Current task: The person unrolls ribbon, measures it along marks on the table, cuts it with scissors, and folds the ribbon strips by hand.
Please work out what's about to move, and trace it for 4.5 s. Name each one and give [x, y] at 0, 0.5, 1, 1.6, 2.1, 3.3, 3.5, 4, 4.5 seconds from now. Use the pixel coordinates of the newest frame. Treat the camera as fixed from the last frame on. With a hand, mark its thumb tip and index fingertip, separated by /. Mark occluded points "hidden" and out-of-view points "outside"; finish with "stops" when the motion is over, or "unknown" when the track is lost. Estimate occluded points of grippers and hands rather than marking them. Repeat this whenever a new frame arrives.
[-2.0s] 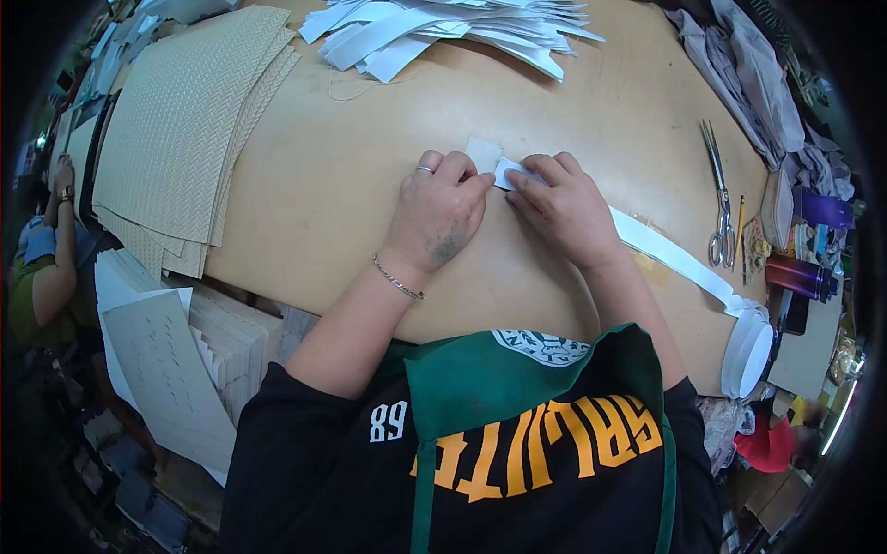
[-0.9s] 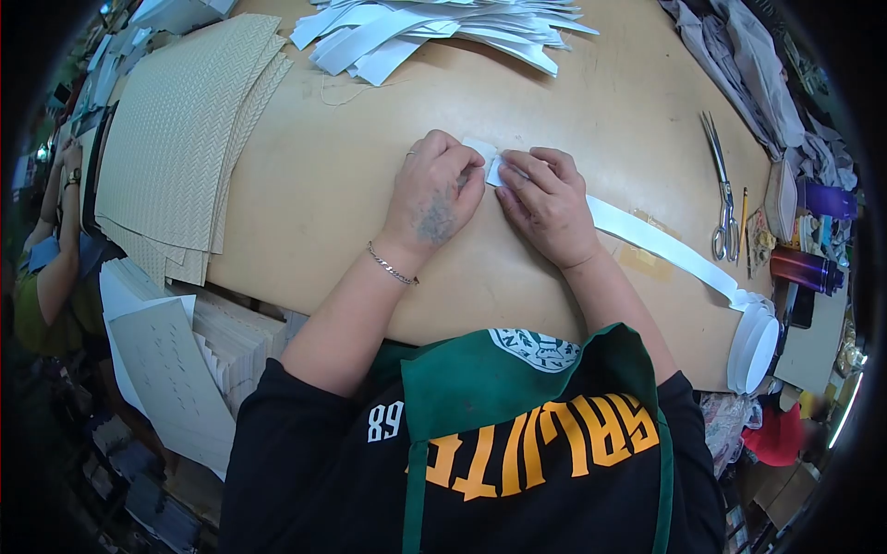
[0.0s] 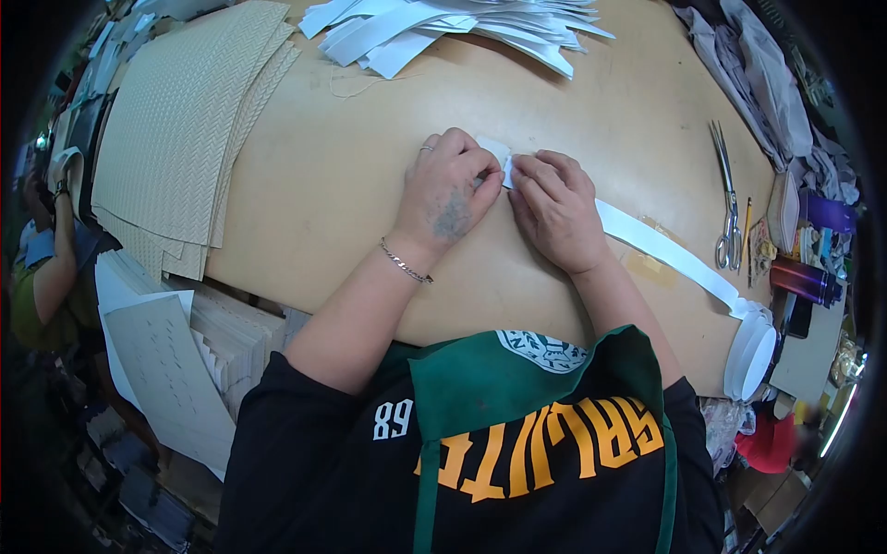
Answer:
metal scissors: [729, 201] [729, 201] [729, 201] [729, 201] [729, 201] [762, 222] [712, 344] [641, 363] [647, 338]
long white ribbon: [631, 231] [631, 231] [636, 235] [615, 221] [618, 224] [643, 238] [642, 239] [640, 242] [634, 240]
left hand: [494, 175]/[488, 175] [494, 176]/[495, 169] [509, 199]/[511, 190] [515, 207]/[555, 186] [534, 240]/[594, 218] [526, 247]/[587, 212] [525, 241]/[587, 211] [525, 235]/[585, 213] [529, 234]/[588, 216]
right hand: [519, 193]/[516, 175] [517, 192]/[515, 174] [512, 198]/[522, 175] [641, 258]/[648, 248] [644, 261]/[653, 252] [744, 253]/[748, 265] [673, 376]/[670, 372] [619, 405]/[592, 417] [621, 375]/[595, 393]

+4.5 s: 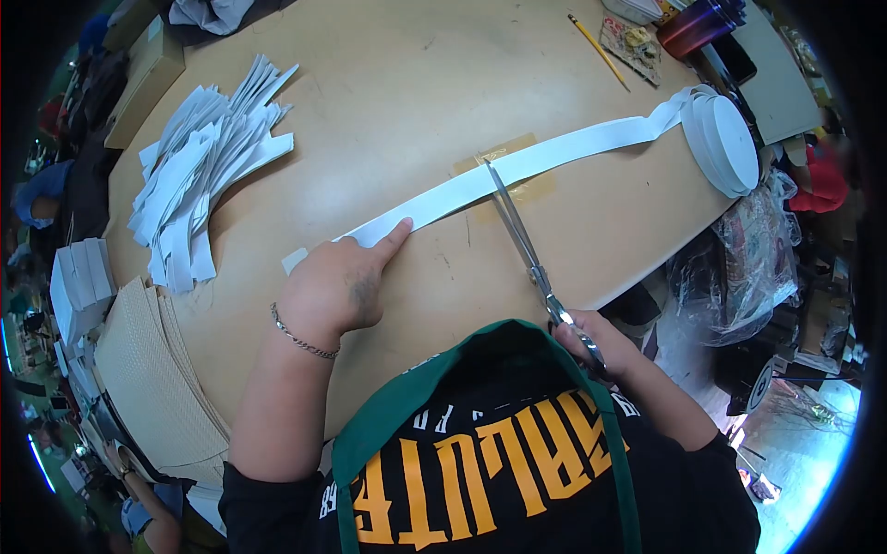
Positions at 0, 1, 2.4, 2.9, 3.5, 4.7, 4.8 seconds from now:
metal scissors: [539, 278] [532, 279] [535, 262] [543, 42] [537, 32] stops
long white ribbon: [488, 179] [485, 183] [484, 180] [569, 148] [591, 134] [579, 131] [579, 131]
left hand: [357, 300]/[402, 227] [355, 297]/[403, 226] [355, 300]/[401, 225] [360, 307]/[400, 226] [359, 310]/[400, 225] [372, 301]/[403, 229] [376, 298]/[396, 229]
right hand: [548, 329]/[554, 351] [531, 329]/[540, 350] [536, 312]/[552, 338] [561, 86]/[585, 89] [520, 170]/[516, 163] [470, 206]/[468, 178] [470, 206]/[471, 184]

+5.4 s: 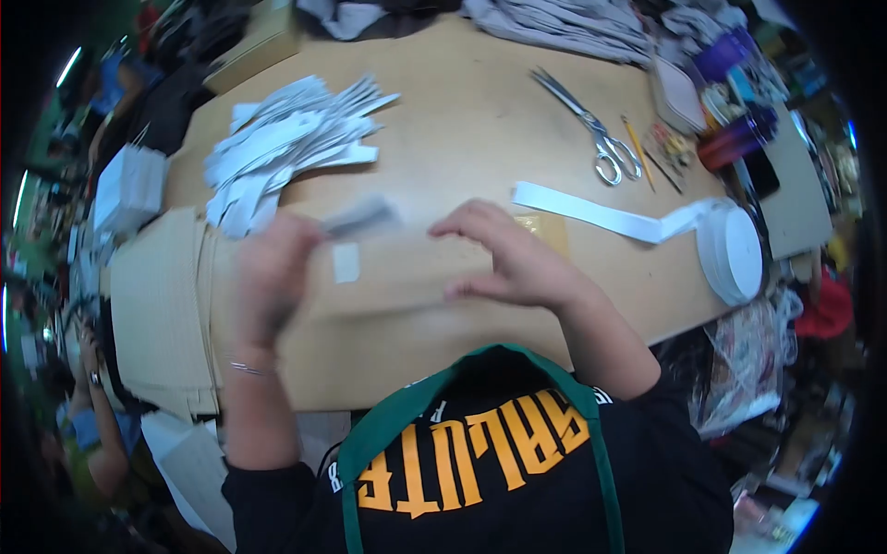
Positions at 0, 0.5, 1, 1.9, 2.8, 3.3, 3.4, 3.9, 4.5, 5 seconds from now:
long white ribbon: [603, 216] [613, 219] [634, 226] [586, 227] [560, 259] [568, 251] [566, 251] [532, 241] [522, 242] [514, 257]
left hand: [307, 239]/[314, 238] [289, 110]/[281, 91] [548, 228]/[541, 217] [434, 257]/[436, 256] [417, 257]/[416, 244] [423, 231]/[425, 230] [422, 229]/[425, 230] [391, 238]/[398, 247] [335, 268]/[341, 273] [345, 272]/[353, 278]
right hand: [455, 277]/[452, 244] [541, 208]/[539, 193] [541, 229]/[546, 219] [712, 275]/[724, 242] [424, 271]/[435, 258] [436, 239]/[442, 246] [433, 237]/[439, 244] [408, 242]/[413, 240] [662, 208]/[688, 187] [714, 276]/[733, 239]

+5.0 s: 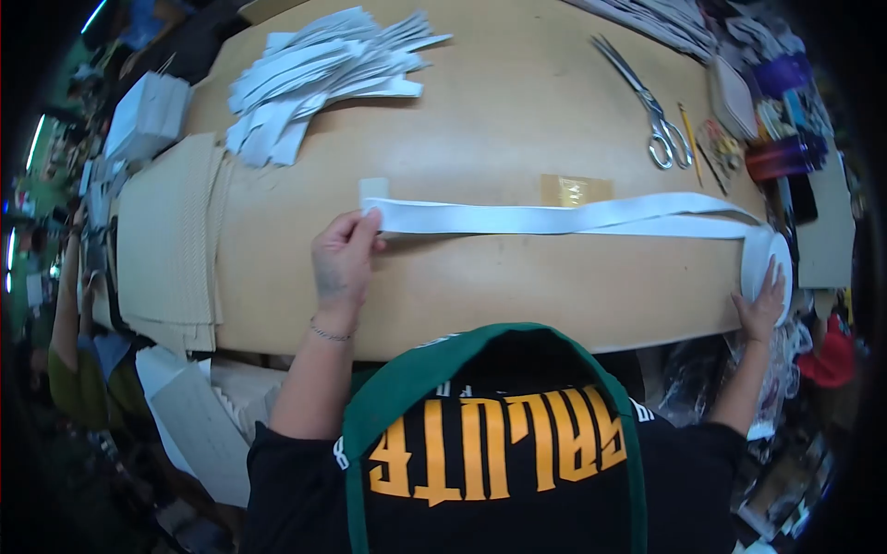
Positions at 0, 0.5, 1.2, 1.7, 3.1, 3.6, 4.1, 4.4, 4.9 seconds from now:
long white ribbon: [561, 219] [553, 223] [548, 216] [544, 208] [535, 208] [531, 210] [515, 211] stops
left hand: [372, 209]/[380, 217] [384, 197]/[392, 206] [380, 215]/[373, 209] [389, 200]/[386, 190] [375, 190]/[373, 185] [381, 212]/[373, 203] [383, 210]/[373, 209] [382, 210]/[372, 208] [382, 210]/[378, 198]
right hand: [744, 287]/[769, 254] [407, 198]/[415, 201] [415, 189]/[428, 182] [409, 196]/[413, 186] [411, 192]/[419, 189] [417, 190]/[419, 187] [420, 196]/[407, 191] stops

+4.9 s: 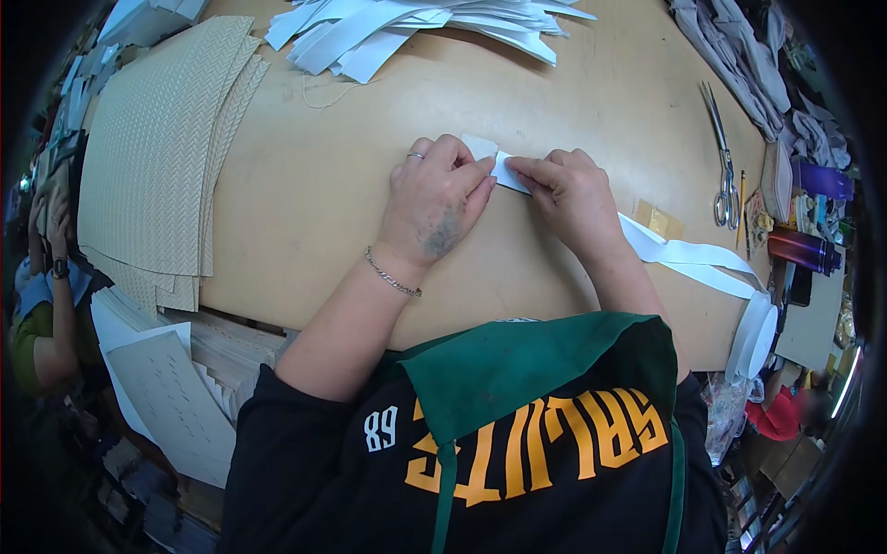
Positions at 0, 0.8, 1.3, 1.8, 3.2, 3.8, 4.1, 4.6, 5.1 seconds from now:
long white ribbon: [640, 240] [644, 241] [643, 240] [644, 240] [634, 217] [638, 226] [656, 226] [644, 223] [643, 223]
left hand: [486, 182]/[485, 166] [479, 184]/[475, 181] [478, 185]/[478, 180] [478, 185]/[480, 180] [495, 179]/[501, 179] [492, 182]/[506, 179] [500, 180]/[500, 183] [499, 182]/[500, 184] [497, 180]/[514, 174]
right hand: [527, 178]/[514, 165] [527, 178]/[512, 166] [534, 180]/[515, 167] [530, 178]/[514, 166] [642, 231]/[646, 217] [653, 225]/[663, 240] [678, 223]/[693, 209] [653, 247]/[652, 230] [655, 253]/[653, 236]

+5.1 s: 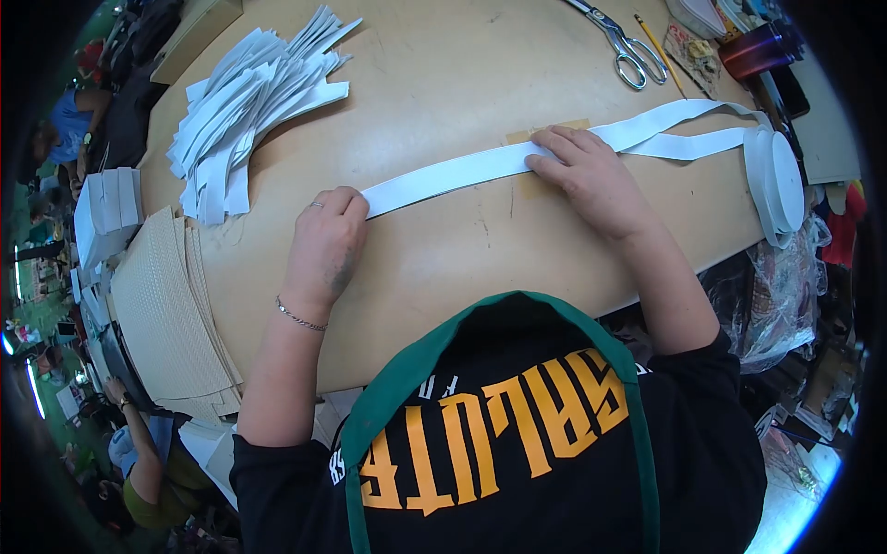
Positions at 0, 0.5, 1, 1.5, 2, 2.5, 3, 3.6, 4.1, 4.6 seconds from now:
metal scissors: [608, 29] [608, 29] [608, 29] [608, 29] [604, 26] [617, 33] [589, 303] [572, 269] [568, 254] [568, 252]
long white ribbon: [513, 159] [515, 157] [504, 160] [521, 154] [554, 149] [559, 149] [553, 151] [550, 152] [545, 151] hidden
left hand: [355, 222]/[361, 210] [369, 229]/[384, 197] [442, 218]/[452, 183] [494, 211]/[500, 171] stops
right hand: [555, 176]/[541, 160] [548, 189]/[528, 168] [535, 190]/[516, 168] [541, 191]/[518, 170] [631, 70]/[638, 53] [642, 73]/[647, 87] [586, 356]/[600, 374] [563, 311]/[569, 343] [555, 298]/[566, 333] [555, 298]/[564, 328]

